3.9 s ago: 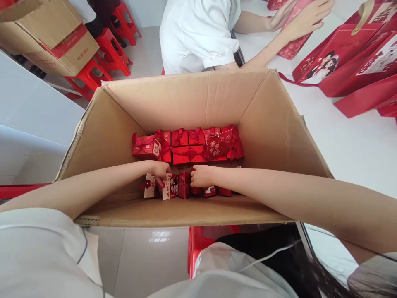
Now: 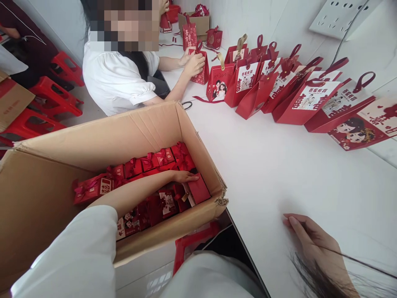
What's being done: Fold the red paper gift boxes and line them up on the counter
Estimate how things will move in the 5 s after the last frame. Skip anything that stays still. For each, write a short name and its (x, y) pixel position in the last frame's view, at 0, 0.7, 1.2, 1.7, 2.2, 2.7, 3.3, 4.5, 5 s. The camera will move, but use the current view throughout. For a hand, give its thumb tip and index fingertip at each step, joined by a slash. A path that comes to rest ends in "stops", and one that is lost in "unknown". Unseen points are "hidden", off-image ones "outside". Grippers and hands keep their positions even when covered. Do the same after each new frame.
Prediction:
red gift box with cartoon couple and cream flap: (362, 127) (362, 127) (362, 127) (362, 127) (362, 127) (362, 127) (375, 114) (387, 216) (392, 224)
left hand: (199, 180)/(196, 183) (200, 168)/(198, 166) unknown
right hand: (292, 219)/(286, 216) (284, 217)/(279, 214) (301, 225)/(288, 218) outside/(382, 222) outside/(384, 148) outside outside/(391, 113) outside outside

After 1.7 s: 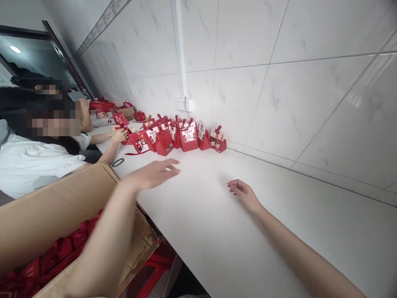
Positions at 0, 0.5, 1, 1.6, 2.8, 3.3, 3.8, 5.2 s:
red gift box with cartoon couple and cream flap: (218, 142) (218, 142) (218, 142) (216, 139) (224, 182) (226, 185) (224, 188) (227, 189)
left hand: (176, 173)/(177, 164) (221, 181)/(225, 179) (219, 177)/(221, 172) (218, 176)/(220, 171) (220, 166)/(223, 170) (221, 167)/(223, 173) (222, 169)/(221, 174) (230, 177)/(227, 176)
right hand: (230, 186)/(228, 186) (225, 151)/(223, 152) (223, 142)/(221, 139) (220, 139)/(217, 138) (233, 167)/(231, 166) (231, 167)/(229, 170) (230, 174)/(229, 176) (232, 170)/(232, 174)

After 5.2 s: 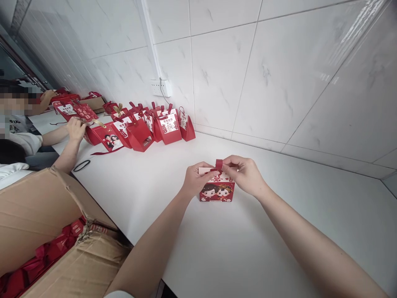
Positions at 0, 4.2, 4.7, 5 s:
red gift box with cartoon couple and cream flap: (217, 187) (206, 176) (209, 174) (210, 181)
left hand: (219, 173)/(216, 171) (189, 162)/(187, 157) (207, 168)/(207, 157) (201, 162)/(204, 163)

